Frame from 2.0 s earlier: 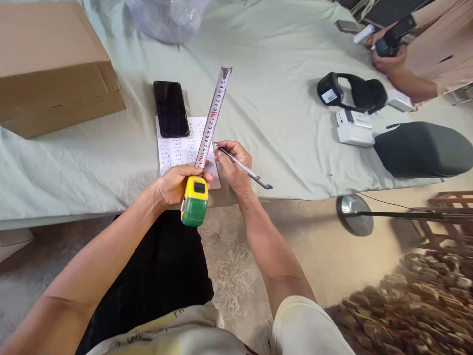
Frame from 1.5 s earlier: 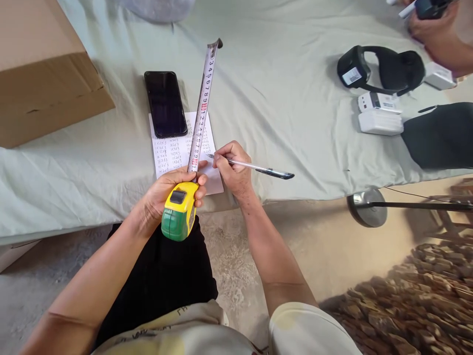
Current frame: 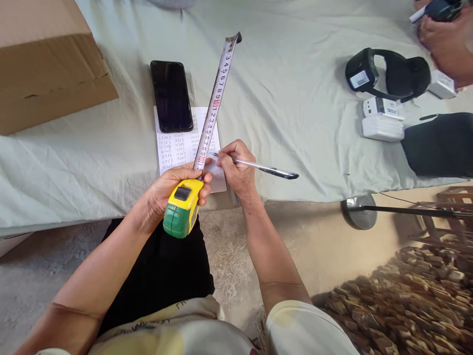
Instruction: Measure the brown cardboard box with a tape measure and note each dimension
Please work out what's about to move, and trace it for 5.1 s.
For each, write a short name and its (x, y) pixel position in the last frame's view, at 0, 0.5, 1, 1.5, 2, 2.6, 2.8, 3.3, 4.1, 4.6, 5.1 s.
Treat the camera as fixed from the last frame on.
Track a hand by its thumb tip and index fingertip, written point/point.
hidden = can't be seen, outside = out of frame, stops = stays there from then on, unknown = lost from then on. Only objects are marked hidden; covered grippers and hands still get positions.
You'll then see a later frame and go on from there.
yellow and green tape measure: (183, 207) (183, 208) (182, 208) (183, 209) (183, 209) (182, 209) (182, 209) (182, 209) (183, 211) (182, 212) (184, 217)
black and clear pen: (257, 167) (259, 167) (257, 166) (260, 166) (261, 166) (259, 166) (259, 166) (262, 168) (232, 163) (226, 154) (224, 154)
left hand: (204, 173)/(216, 163) (204, 174)/(216, 163) (204, 175)/(216, 164) (204, 175)/(215, 165) (204, 176)/(216, 165) (204, 177)/(214, 167) (204, 176)/(215, 165) (203, 177)/(214, 167) (204, 181)/(212, 168) (203, 183)/(211, 166) (203, 188)/(216, 161)
right hand: (222, 154)/(222, 159) (224, 153)/(224, 158) (224, 154)/(225, 160) (226, 153)/(226, 160) (229, 153)/(228, 158) (226, 154)/(226, 159) (228, 154)/(227, 159) (236, 145)/(236, 147) (225, 146)/(220, 135) (237, 141)/(220, 125) (239, 144)/(226, 128)

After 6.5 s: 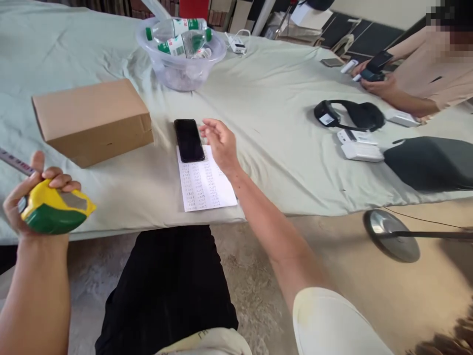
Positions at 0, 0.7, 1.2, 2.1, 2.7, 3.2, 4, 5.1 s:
yellow and green tape measure: (56, 208) (94, 209) (108, 237) (149, 283) (158, 260) (160, 267) (134, 262) (24, 215)
brown cardboard box: (96, 120) (96, 120) (96, 120) (134, 155) (138, 141) (132, 149) (131, 144) (128, 141)
left hand: (39, 167)/(37, 168) (91, 181)/(80, 175) (101, 204)/(88, 186) (149, 237)/(154, 232) (155, 224)/(157, 221) (158, 225)/(160, 223) (138, 224)/(142, 220) (67, 194)/(78, 155)
right hand: (204, 127)/(200, 121) (171, 165)/(171, 142) (174, 101)/(180, 90) (149, 162)/(175, 119) (153, 140)/(173, 107) (156, 144)/(174, 109) (165, 128)/(176, 105) (170, 140)/(157, 136)

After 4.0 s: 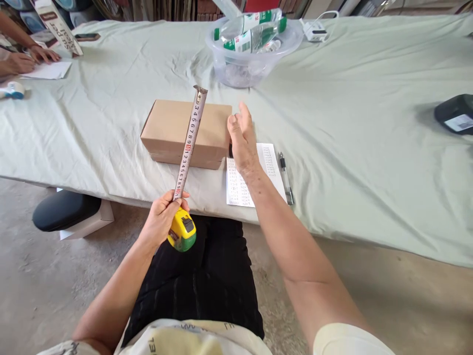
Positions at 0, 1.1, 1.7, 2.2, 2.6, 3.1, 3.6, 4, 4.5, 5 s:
yellow and green tape measure: (181, 230) (114, 174) (113, 158) (118, 155) (115, 171) (124, 205) (157, 235) (177, 222) (192, 210) (194, 210)
brown cardboard box: (187, 133) (187, 129) (187, 132) (189, 131) (184, 131) (187, 131) (185, 131) (182, 122) (183, 111) (183, 113)
left hand: (189, 199)/(190, 198) (140, 165)/(149, 137) (134, 149)/(147, 146) (137, 147)/(145, 147) (139, 157)/(152, 137) (137, 183)/(140, 155) (168, 203)/(174, 198) (183, 191)/(185, 188) (193, 181)/(195, 178) (193, 182)/(198, 179)
right hand: (229, 117)/(240, 97) (234, 128)/(217, 125) (211, 157)/(217, 130) (211, 159)/(218, 130) (220, 146)/(218, 130) (209, 164)/(219, 119) (211, 135)/(216, 120) (212, 103)/(213, 106) (216, 83)/(216, 102) (216, 85)/(211, 100)

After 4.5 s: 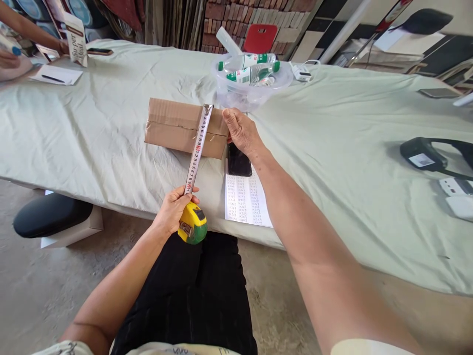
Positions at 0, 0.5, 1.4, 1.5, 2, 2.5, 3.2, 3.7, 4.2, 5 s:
yellow and green tape measure: (192, 223) (194, 224) (210, 227) (225, 234) (256, 233) (252, 233) stops
black and clear pen: (272, 184) (272, 184) (272, 184) (272, 184) (312, 206) (343, 197) (336, 194) stops
brown cardboard box: (187, 127) (187, 129) (165, 142) stops
left hand: (196, 194)/(197, 191) (195, 195)/(200, 193) (217, 198)/(217, 195) (237, 202)/(238, 197) (268, 209)/(271, 202) (269, 210)/(277, 203) stops
right hand: (223, 109)/(220, 124) (223, 111)/(216, 122) (288, 175)/(275, 171) (292, 186)/(276, 180) (313, 200)/(305, 201) (284, 197)/(288, 198) (280, 198)/(282, 200) stops

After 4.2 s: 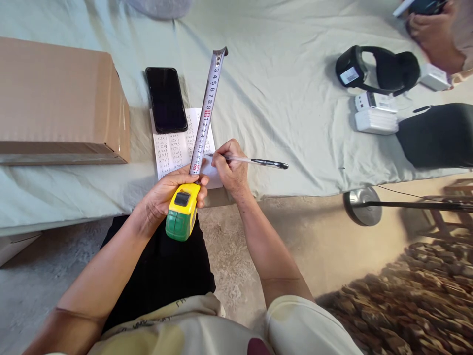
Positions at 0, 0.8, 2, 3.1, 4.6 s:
black and clear pen: (249, 160) (251, 160) (250, 160) (255, 160) (229, 165)
right hand: (217, 155)/(219, 159) (219, 154)/(219, 158) (221, 155)/(222, 159) (224, 154)/(223, 160) (220, 151)/(219, 138)

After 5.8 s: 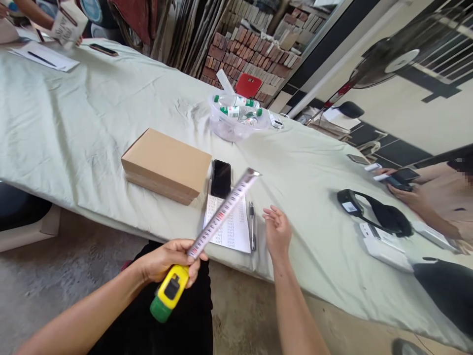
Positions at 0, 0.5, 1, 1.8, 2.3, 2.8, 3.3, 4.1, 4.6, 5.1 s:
yellow and green tape measure: (170, 293) (135, 286) (137, 307) (143, 287) (142, 283) (135, 287) (124, 303) (132, 332) (135, 328) (151, 296)
brown cardboard box: (167, 166) (167, 166) (159, 169) (156, 177) (158, 179) (158, 178) (158, 180) (156, 185) (157, 182) (158, 176)
left hand: (197, 261)/(205, 259) (154, 244)/(159, 236) (155, 263)/(160, 248) (154, 256)/(159, 232) (153, 253)/(160, 225) (149, 255)/(156, 231) (138, 265)/(146, 243) (149, 288)/(157, 268) (152, 286)/(159, 264) (159, 263)/(164, 244)
right hand: (265, 215)/(268, 207) (191, 168)/(218, 151) (177, 185)/(213, 158) (172, 201)/(208, 171) (173, 201)/(212, 170) (173, 199)/(210, 169) (177, 185)/(191, 164) (179, 228)/(194, 180) (185, 216)/(196, 170) (188, 206)/(196, 168)

